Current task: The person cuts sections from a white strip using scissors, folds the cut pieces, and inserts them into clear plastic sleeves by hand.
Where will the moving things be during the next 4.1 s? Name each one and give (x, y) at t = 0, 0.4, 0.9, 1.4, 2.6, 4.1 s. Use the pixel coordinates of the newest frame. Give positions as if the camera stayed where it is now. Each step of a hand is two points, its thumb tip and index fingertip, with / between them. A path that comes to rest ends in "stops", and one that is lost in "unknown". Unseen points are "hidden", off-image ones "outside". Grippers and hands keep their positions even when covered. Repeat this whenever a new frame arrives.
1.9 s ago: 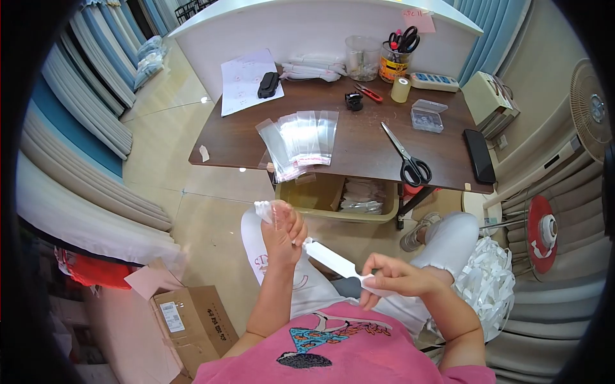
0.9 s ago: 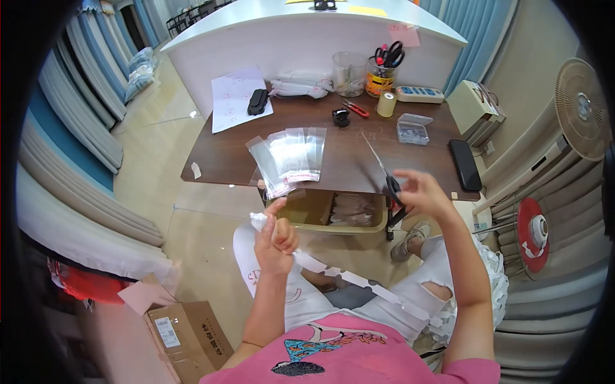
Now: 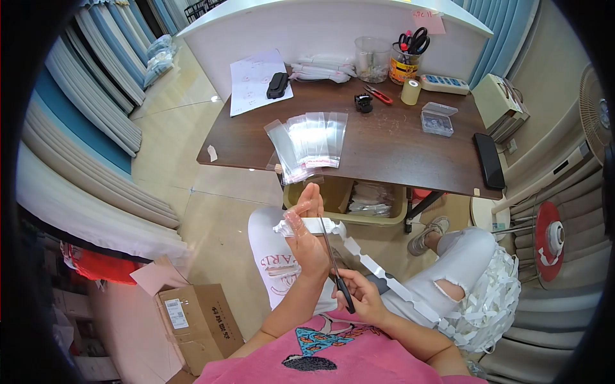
large black-handled scissors: (335, 272) (407, 170) (403, 156) stops
long white strip: (373, 267) (377, 255) (377, 255) hidden hidden hidden
folded white strip piece: hidden (313, 218) (347, 233) (351, 224) (335, 222) (371, 170)
left hand: (287, 216)/(308, 207) (323, 209)/(339, 219) (347, 215)/(367, 219) (347, 222)/(349, 217) (325, 221)/(324, 224) (363, 201)/(358, 184)
right hand: (338, 296)/(336, 271) (411, 188)/(416, 174) (380, 228)/(375, 221) (363, 230)/(367, 225) (352, 225)/(350, 222) (378, 163)/(369, 168)

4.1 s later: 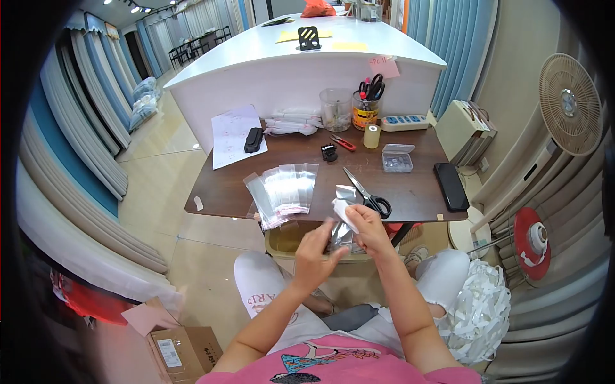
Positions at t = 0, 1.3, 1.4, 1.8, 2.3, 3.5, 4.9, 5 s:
long white strip: hidden hidden hidden hidden hidden hidden (386, 336) (392, 320)
folded white strip piece: (346, 214) (342, 259) (344, 257) (336, 259) (349, 260) (329, 256) hidden hidden
clear plastic sleeve: (343, 219) (303, 235) (301, 235) (311, 235) (303, 243) (311, 249) hidden hidden
left hand: (340, 245)/(334, 229) (310, 249)/(317, 246) (306, 246)/(314, 243) (315, 249)/(326, 243) (311, 250)/(316, 246) (332, 262)/(336, 258) (370, 329)/(373, 289) (374, 322)/(376, 286)
right hand: (352, 207)/(345, 213) (351, 260)/(348, 261) (352, 260)/(350, 260) (346, 263)/(346, 260) (358, 262)/(356, 264) (355, 269)/(353, 263) (375, 328)/(370, 322) (383, 313)/(376, 304)

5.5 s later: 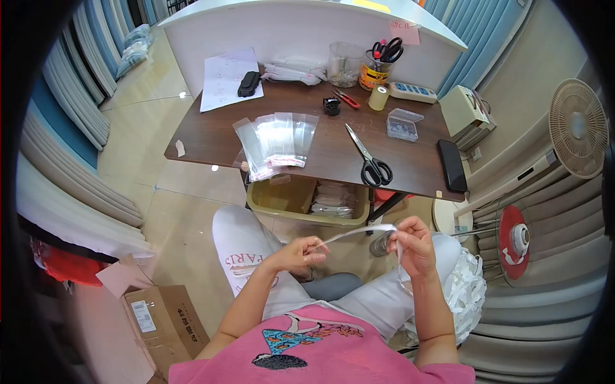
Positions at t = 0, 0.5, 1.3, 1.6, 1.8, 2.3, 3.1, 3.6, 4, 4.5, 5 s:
large black-handled scissors: (369, 159) (369, 159) (369, 159) (369, 159) (369, 159) (369, 159) (369, 159) (369, 159) (369, 159) (363, 204) (331, 274)
long white strip: (369, 228) (318, 253) (334, 255) (328, 264) (312, 253) (323, 268) (315, 264) (349, 283) (282, 272) (324, 280) (347, 245)
left hand: (322, 263)/(327, 252) (278, 222)/(305, 196) (305, 228)/(323, 219) (289, 214)/(311, 225) (257, 201)/(274, 201) (262, 212)/(290, 220) (265, 208)/(282, 221) (327, 245)/(340, 248) (139, 188)/(156, 193) (262, 199)/(283, 195) (269, 208)/(283, 189)
right hand: (399, 238)/(399, 227) (341, 275)/(334, 272) (324, 241)/(327, 210) (335, 233)/(329, 219) (352, 276)/(345, 277) (343, 267)/(329, 256) (356, 280)/(346, 282) (336, 245)/(327, 243) (359, 227)/(357, 220) (368, 231)/(360, 204) (330, 299)/(324, 274)

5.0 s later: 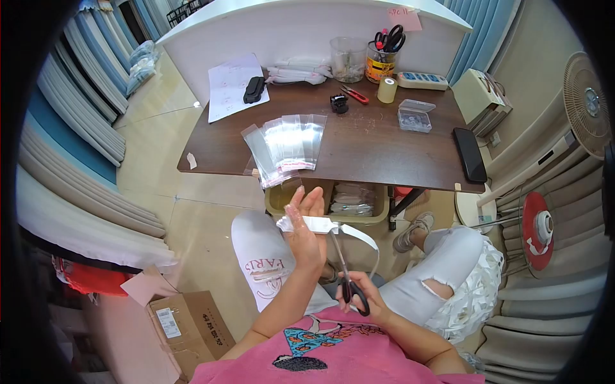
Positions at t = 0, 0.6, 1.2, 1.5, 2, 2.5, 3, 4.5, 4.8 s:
large black-handled scissors: (345, 273) (378, 177) (383, 148) stops
long white strip: (368, 242) (354, 275) (390, 308) (294, 258) (364, 335) (504, 296) (417, 282) hidden hidden
folded white strip piece: hidden (301, 225) (278, 229) (278, 209) (273, 215) (278, 221) (316, 239) (322, 241) (320, 230)
left hand: (287, 208)/(302, 189) (286, 204)/(304, 193) (287, 214)/(299, 221) (289, 195)/(304, 202) (281, 198)/(295, 206) (282, 204)/(297, 212) (314, 216)/(336, 222) (307, 225)/(319, 225) (303, 222)/(306, 223)
right hand: (352, 297)/(346, 272) (380, 195)/(388, 183) (405, 316)/(403, 305) (341, 309)/(344, 296) (407, 359)/(407, 361) (530, 254)/(543, 232) (426, 295)/(429, 283) (348, 259)/(341, 253) (344, 240)/(340, 233)

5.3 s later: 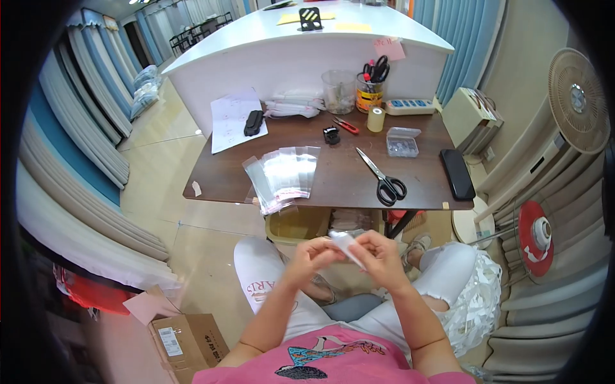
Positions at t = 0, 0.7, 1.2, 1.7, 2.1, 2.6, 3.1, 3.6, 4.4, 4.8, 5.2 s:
folded white strip piece: (349, 248) (366, 210) (362, 235) (352, 258) (351, 247) (349, 258) (349, 256) (334, 253) (347, 260) hidden hidden
clear plastic sleeve: hidden (351, 184) (323, 219) (323, 227) (304, 236) (318, 232) (311, 234) (305, 239) (348, 261) hidden hidden
left hand: (334, 253)/(340, 249) (340, 207)/(338, 197) (335, 241)/(338, 240) (327, 242)/(333, 241) (331, 246)/(333, 241) (339, 260)/(346, 250) (339, 260)/(345, 254) (336, 255)/(338, 251) (364, 275)/(368, 275) (352, 288)/(353, 282) (375, 309)/(372, 277)
right hand: (353, 248)/(353, 246) (370, 204)/(367, 207) (366, 229)/(363, 228) (359, 256)/(358, 256) (360, 257)/(364, 254) (358, 257)/(354, 257) (354, 257)/(354, 253) (359, 265)/(356, 259) (367, 272)/(363, 271) (383, 234)/(391, 229) (394, 310)/(386, 300)

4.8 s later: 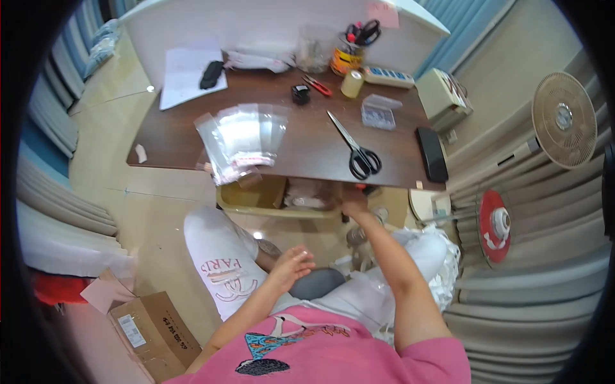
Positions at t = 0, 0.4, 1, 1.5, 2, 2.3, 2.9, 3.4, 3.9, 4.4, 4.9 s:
long white strip: hidden (358, 277) (361, 210) (323, 246) (297, 237) (284, 242) (299, 247) (304, 252) (301, 239) (288, 245) (297, 253)
left hand: (303, 253)/(303, 247) (328, 276)/(324, 242) (316, 268)/(326, 249) (302, 243)/(307, 229) (284, 223)/(296, 222) (226, 192)/(246, 183) (234, 207)/(261, 213) (275, 234)/(298, 231) (260, 235)/(286, 218) (212, 204)/(237, 207) (264, 243)/(299, 222)
right hand: (334, 199)/(343, 195) (347, 278)/(338, 267) (414, 216)/(415, 184) (348, 229)/(321, 229) (298, 239)/(296, 242) (323, 264)/(314, 260) (327, 246)/(319, 253) (321, 227)/(309, 220) (309, 236)/(312, 229) (326, 246)/(319, 257) (289, 236)/(290, 234)

